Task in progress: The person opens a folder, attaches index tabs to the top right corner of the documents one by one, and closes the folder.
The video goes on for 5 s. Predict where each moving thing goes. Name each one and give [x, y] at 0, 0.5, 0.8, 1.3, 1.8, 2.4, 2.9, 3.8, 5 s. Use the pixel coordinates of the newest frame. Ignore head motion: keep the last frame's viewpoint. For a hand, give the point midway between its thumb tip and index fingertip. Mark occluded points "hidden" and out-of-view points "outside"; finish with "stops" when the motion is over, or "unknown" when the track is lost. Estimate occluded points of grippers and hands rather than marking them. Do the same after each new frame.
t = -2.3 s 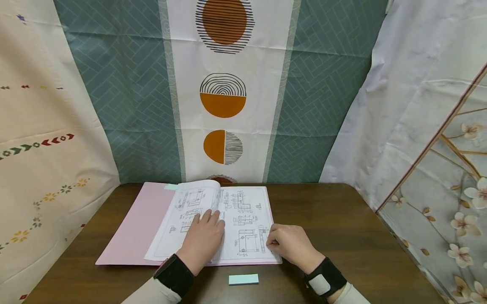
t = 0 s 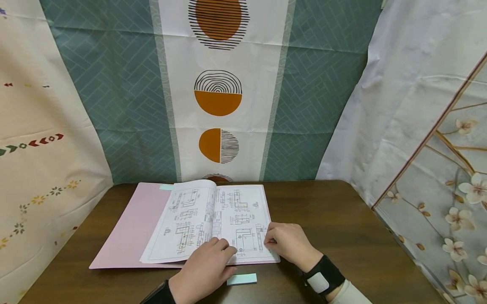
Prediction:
pad of mint index tabs: [242, 279] [242, 279] [242, 279] [242, 279] [243, 279] [245, 281] [246, 280] [247, 234] [242, 226]
left hand: [233, 264] [233, 282] [233, 286] [233, 286] [233, 285] [234, 283] [236, 284] [236, 236] [233, 230]
right hand: [264, 245] [264, 246] [264, 246] [264, 246] [264, 246] [264, 246] [264, 246] [263, 247] [244, 231]

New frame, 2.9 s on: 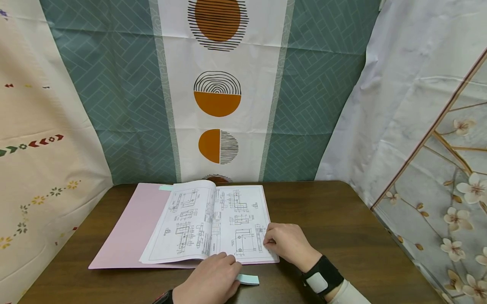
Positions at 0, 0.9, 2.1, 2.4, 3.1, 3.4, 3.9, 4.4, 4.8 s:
pad of mint index tabs: [246, 279] [245, 234] [241, 226] [241, 227] [240, 226] [241, 227] stops
left hand: [235, 284] [236, 236] [232, 230] [234, 231] stops
right hand: [263, 246] [263, 247] [243, 231] [244, 230] [246, 230] [246, 231] [246, 231] [246, 230] [245, 227]

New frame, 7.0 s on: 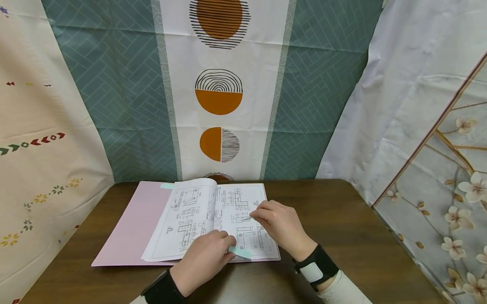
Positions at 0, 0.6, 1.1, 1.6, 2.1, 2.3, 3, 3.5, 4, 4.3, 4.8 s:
pad of mint index tabs: [240, 253] [244, 271] [245, 277] stops
single mint index tab: [247, 218] [246, 218] [247, 219] [249, 218] [258, 214] [264, 208] [264, 190] stops
left hand: [231, 253] [235, 274] [233, 280] [234, 249] [229, 237] [229, 239] stops
right hand: [251, 220] [250, 221] [250, 221] [252, 221] [262, 215] [266, 209] [268, 190] stops

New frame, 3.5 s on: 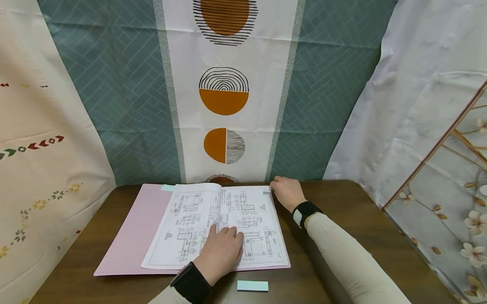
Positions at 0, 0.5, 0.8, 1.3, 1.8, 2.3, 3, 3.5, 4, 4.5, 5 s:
left hand: [239, 245] [239, 244] [240, 244] [240, 244] [240, 243] [252, 220] [268, 206] [265, 201] stops

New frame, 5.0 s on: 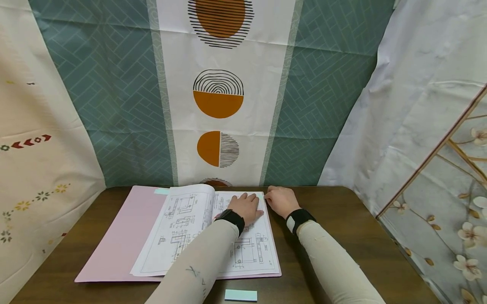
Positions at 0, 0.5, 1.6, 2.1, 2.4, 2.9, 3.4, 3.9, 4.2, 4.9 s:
right hand: [264, 199] [265, 202] [273, 239] [275, 255] [275, 264] [277, 274] stops

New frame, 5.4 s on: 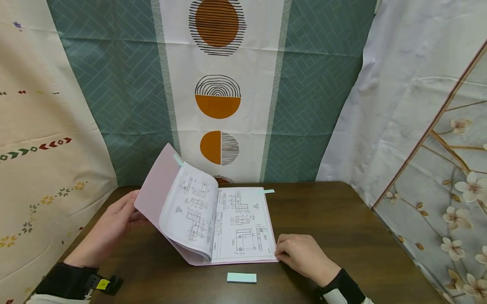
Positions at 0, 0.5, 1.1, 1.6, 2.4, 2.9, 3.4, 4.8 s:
pink document folder: [204, 215] [218, 215] [229, 219] [235, 217] [240, 223] stops
white technical drawing page: [191, 210] [200, 206] [219, 210] hidden hidden hidden hidden hidden
left hand: [144, 195] [180, 203] [200, 215] [210, 225] [216, 236] stops
right hand: [275, 258] [275, 259] [275, 259] [275, 258] [281, 254] [270, 246] [260, 248] unknown

